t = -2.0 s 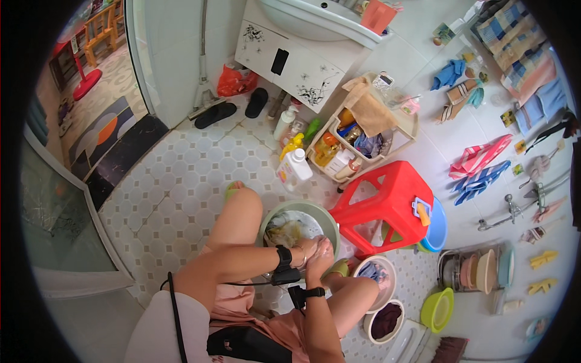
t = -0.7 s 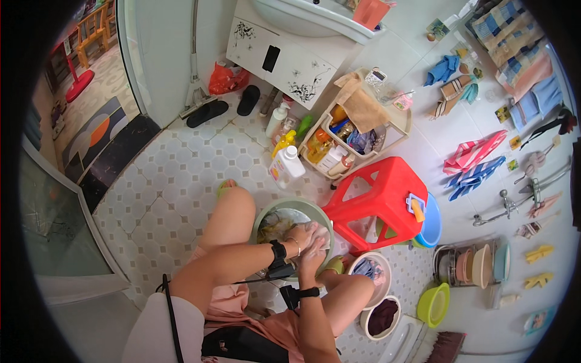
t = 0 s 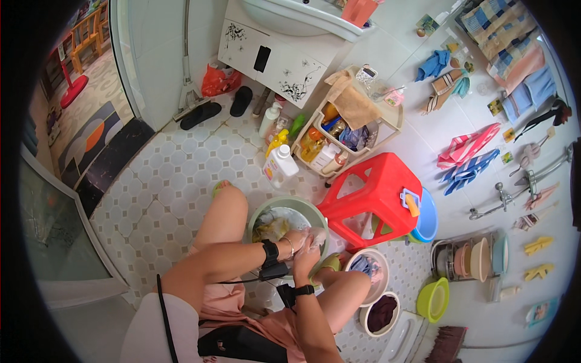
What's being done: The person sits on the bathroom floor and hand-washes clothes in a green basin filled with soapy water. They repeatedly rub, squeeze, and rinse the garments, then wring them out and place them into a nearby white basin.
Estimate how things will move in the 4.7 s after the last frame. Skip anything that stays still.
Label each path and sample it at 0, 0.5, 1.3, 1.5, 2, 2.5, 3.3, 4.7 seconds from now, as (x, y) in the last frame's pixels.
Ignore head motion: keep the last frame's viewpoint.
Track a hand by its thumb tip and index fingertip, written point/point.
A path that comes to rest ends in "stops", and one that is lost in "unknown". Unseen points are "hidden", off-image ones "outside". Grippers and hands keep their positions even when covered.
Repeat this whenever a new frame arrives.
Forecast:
pale pink garment: (315, 238) (314, 250) (313, 244) (312, 243) (309, 249) (300, 236) (300, 251) (305, 242)
left hand: (307, 228)/(306, 241) (316, 245)/(313, 243) (306, 227)/(300, 240) (304, 226)/(301, 241) (315, 245)/(304, 246) (301, 221)/(296, 226) (308, 232)/(303, 242) (308, 225)/(308, 236)
right hand: (310, 236)/(308, 239) (333, 242)/(323, 239) (309, 238)/(303, 245) (308, 238)/(302, 245) (329, 240)/(321, 240) (308, 236)/(305, 239) (314, 237)/(310, 240) (313, 237)/(306, 243)

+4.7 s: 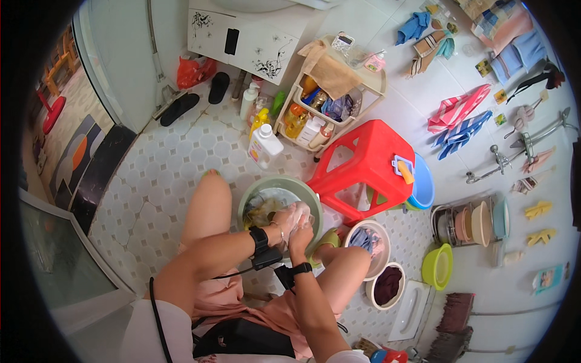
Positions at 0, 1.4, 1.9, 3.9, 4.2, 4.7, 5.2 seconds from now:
left hand: (297, 203)/(299, 214) (293, 201)/(291, 212) (294, 209)/(291, 215) (298, 211)/(293, 215) (303, 215)/(294, 217) (298, 209)/(296, 214) (295, 210)/(296, 219)
right hand: (303, 215)/(298, 221) (304, 214)/(297, 215) (299, 214)/(295, 219) (300, 213)/(300, 213) (313, 213)/(311, 213) (299, 213)/(297, 216) (301, 215)/(299, 217)

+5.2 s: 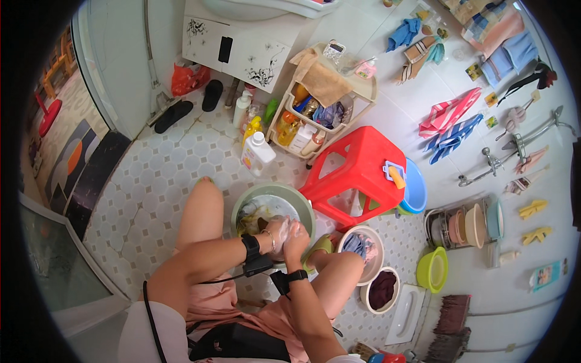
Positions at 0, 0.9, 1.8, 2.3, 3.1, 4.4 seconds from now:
pale pink garment: (282, 231) (282, 235) (284, 229) (288, 227) (297, 240) (289, 227)
left hand: (289, 217)/(290, 226) (294, 230)/(290, 231) (290, 211)/(289, 213) (293, 214)/(286, 223) (303, 233)/(299, 233) (295, 217)/(290, 228)
right hand: (295, 222)/(293, 224) (292, 222)/(291, 227) (301, 220)/(297, 219) (293, 219)/(290, 225) (324, 225)/(316, 222) (297, 223)/(293, 229)

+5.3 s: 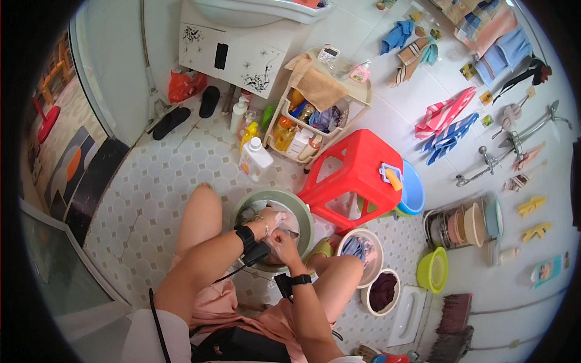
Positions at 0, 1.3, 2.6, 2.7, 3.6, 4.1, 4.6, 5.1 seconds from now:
pale pink garment: (281, 223) (297, 233) (289, 241) (285, 240) (288, 234) (280, 233) (289, 231) (288, 231)
left hand: (283, 215)/(282, 216) (291, 216)/(291, 226) (299, 230)/(293, 234) (291, 221)/(290, 227) (292, 222)/(292, 232) (287, 209)/(284, 215) (289, 211)/(283, 217) (287, 219)/(284, 226)
right hand: (268, 240)/(274, 243) (295, 224)/(290, 225) (309, 225)/(309, 224) (301, 224)/(305, 225) (299, 226)/(295, 229) (283, 229)/(290, 224) (299, 227)/(304, 220) (291, 223)/(293, 224)

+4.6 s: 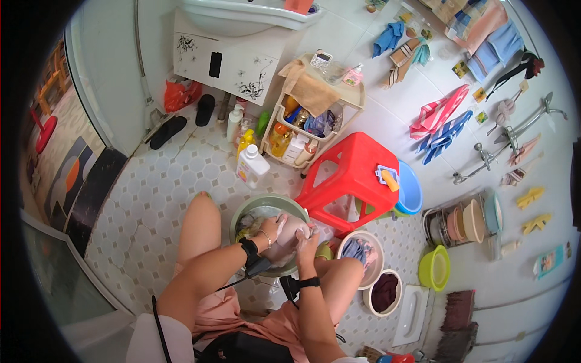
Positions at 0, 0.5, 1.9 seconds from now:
left hand: (286, 215)/(281, 222) (285, 224)/(282, 231) (289, 234)/(285, 236)
right hand: (297, 231)/(302, 224) (289, 228)/(290, 229) (292, 227)/(289, 230)

